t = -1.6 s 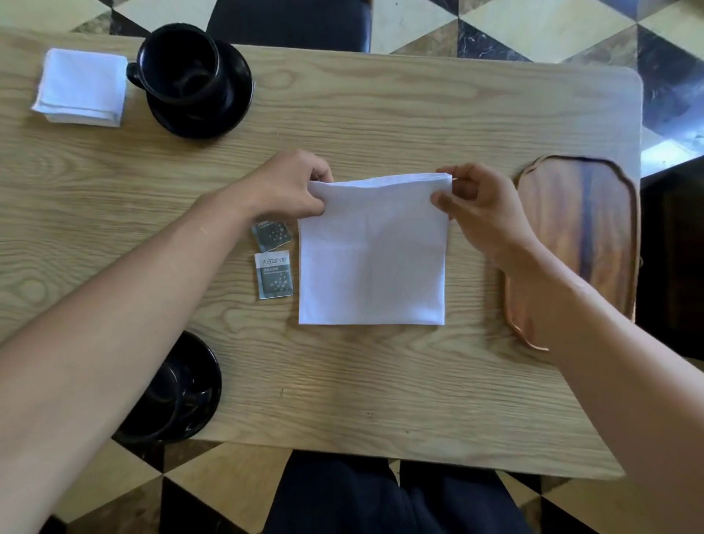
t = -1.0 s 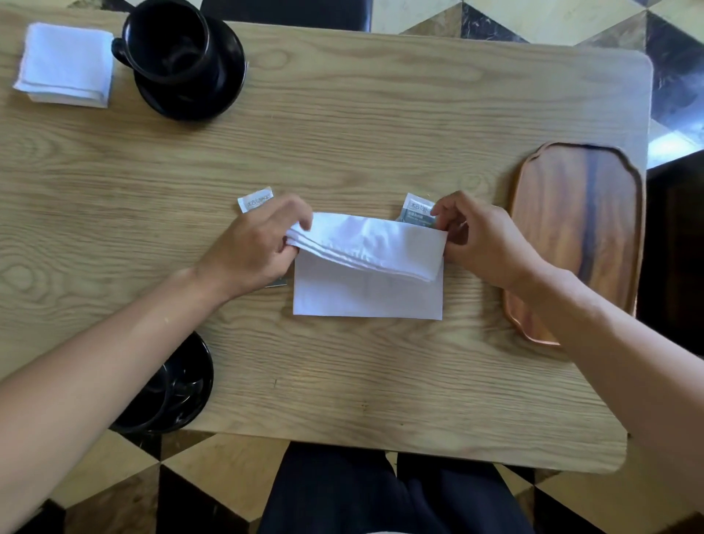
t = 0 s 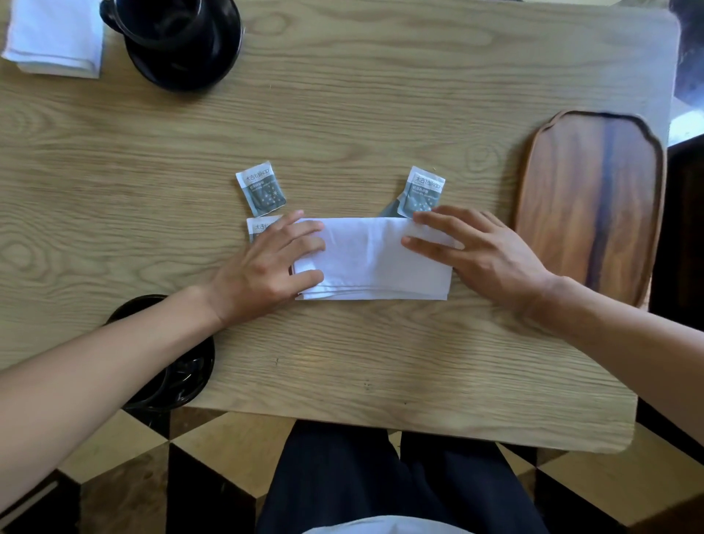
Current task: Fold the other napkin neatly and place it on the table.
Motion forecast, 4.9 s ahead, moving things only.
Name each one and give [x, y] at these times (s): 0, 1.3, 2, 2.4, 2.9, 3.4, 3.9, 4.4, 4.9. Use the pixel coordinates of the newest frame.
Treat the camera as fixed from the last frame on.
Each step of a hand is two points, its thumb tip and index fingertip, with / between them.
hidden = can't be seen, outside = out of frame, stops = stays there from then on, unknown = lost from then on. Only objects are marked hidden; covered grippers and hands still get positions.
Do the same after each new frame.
white cloth napkin: [372, 259] [376, 259] [380, 266] [385, 279] [412, 300] [410, 298] [425, 297] stops
left hand: [305, 259]/[307, 268] [373, 270]/[344, 218] [315, 246]/[322, 234] [337, 231]/[345, 230] [406, 220]/[410, 191] [379, 280]/[361, 268] [387, 281]/[374, 261] [402, 303]/[396, 276] [392, 305]/[389, 276]
right hand: [451, 246]/[413, 232] [388, 277]/[416, 225] [433, 247]/[430, 230] [457, 288]/[463, 283] [464, 352]/[467, 369] [436, 277]/[435, 275] [451, 275]/[444, 263] [444, 301]/[449, 258] [455, 309]/[452, 254]

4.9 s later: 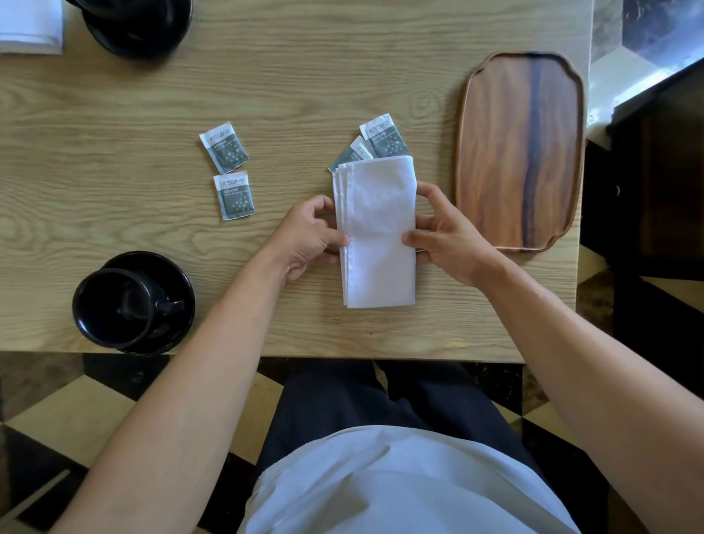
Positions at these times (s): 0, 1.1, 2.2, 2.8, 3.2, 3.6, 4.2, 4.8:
white cloth napkin: [376, 232] [379, 245] [376, 249] [374, 222] [349, 122] [323, 37] [317, 12] [319, 137]
left hand: [349, 244]/[345, 217] [358, 241]/[349, 207] [356, 239]/[344, 207] [363, 242]/[361, 217] [339, 153]/[329, 111] [302, 79]/[304, 48] [291, 45]/outside [288, 98]/[291, 137]
right hand: [405, 242]/[398, 192] [410, 227]/[407, 207] [393, 241]/[393, 206] [391, 202]/[389, 200] [373, 116]/[369, 110] [361, 72]/[356, 24] [353, 42]/outside [353, 115]/[350, 128]

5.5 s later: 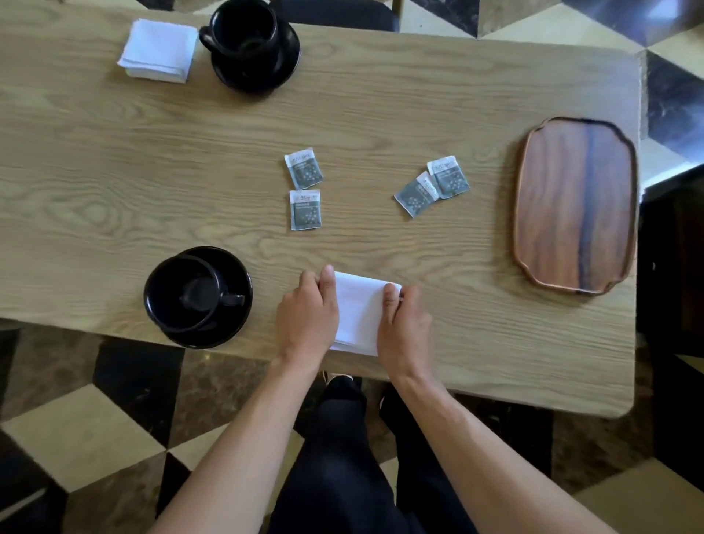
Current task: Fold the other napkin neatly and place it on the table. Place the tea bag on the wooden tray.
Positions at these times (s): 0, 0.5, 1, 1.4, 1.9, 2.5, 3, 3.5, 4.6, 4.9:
white cloth napkin: [360, 313] [350, 303] [353, 313] stops
left hand: [324, 269]/[319, 293] [342, 309]/[328, 272] [344, 316]/[336, 275] [344, 319]/[338, 274] [340, 294]/[335, 247] [462, 328]/[466, 280] outside/[697, 274] outside [606, 230]/[557, 243] [528, 246]/[484, 248]
right hand: [393, 285]/[389, 303] [371, 307]/[384, 275] [359, 333]/[385, 296] [353, 338]/[383, 299] [397, 307]/[420, 270] [514, 355]/[548, 325] outside outside [579, 144]/[542, 131] [519, 155]/[494, 143]

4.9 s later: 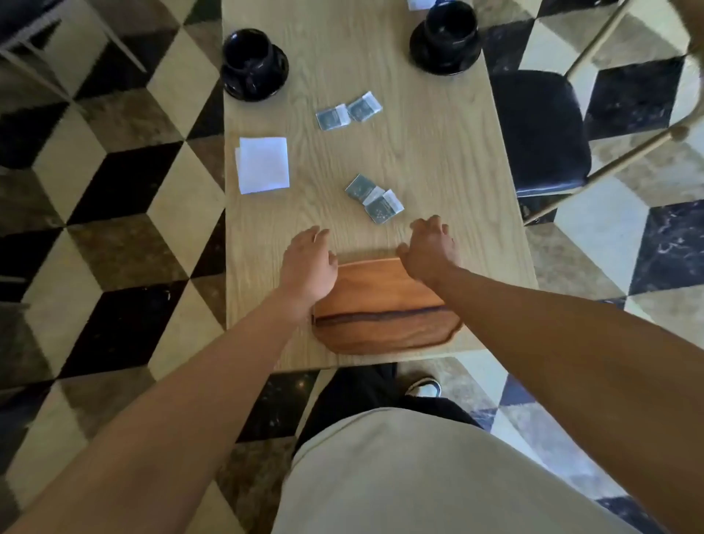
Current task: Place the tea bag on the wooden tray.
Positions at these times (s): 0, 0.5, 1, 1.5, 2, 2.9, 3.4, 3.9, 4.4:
green and white tea bag: [384, 207] [383, 207] [386, 207] [371, 215] [366, 266] [352, 310] stops
green and white tea bag: [363, 189] [373, 197] [366, 195] [357, 209] hidden hidden hidden hidden hidden
left hand: [328, 254]/[322, 229] [358, 197]/[379, 179] [359, 190]/[358, 185] [357, 217]/[357, 211] [356, 261]/[360, 258] [338, 300]/[339, 302] [338, 300]/[337, 302] [322, 238]/[320, 234] [332, 121]/[329, 112]
right hand: [406, 243]/[417, 229] [384, 213]/[399, 198] [388, 214]/[396, 202] [378, 209]/[378, 200] [368, 257]/[376, 245] [358, 297]/[362, 300] [361, 300]/[367, 305] [375, 228]/[374, 238] [375, 118]/[378, 115]

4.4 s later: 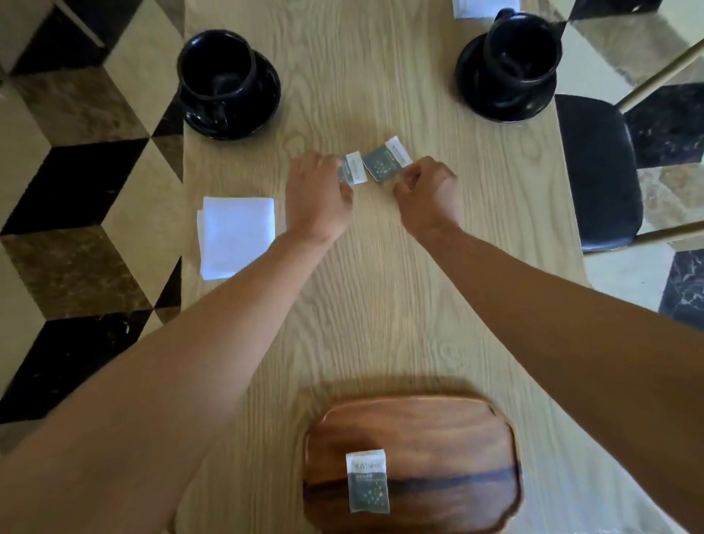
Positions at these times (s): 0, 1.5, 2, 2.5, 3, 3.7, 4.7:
green and white tea bag: [387, 160] [464, 406] outside [468, 529] [466, 495] [465, 484] [468, 502]
green and white tea bag: [350, 170] [448, 389] hidden hidden hidden hidden hidden
left hand: [341, 183]/[336, 167] [445, 401]/[443, 395] [449, 531]/[447, 520] [437, 507]/[442, 509] [436, 483]/[446, 481] [440, 468]/[440, 471] [400, 486]/[356, 425]
right hand: [403, 181]/[406, 175] [474, 385]/[477, 358] outside/[477, 533] [487, 524]/[481, 526] [490, 486]/[481, 494] [494, 481]/[486, 493] [451, 476]/[459, 401]

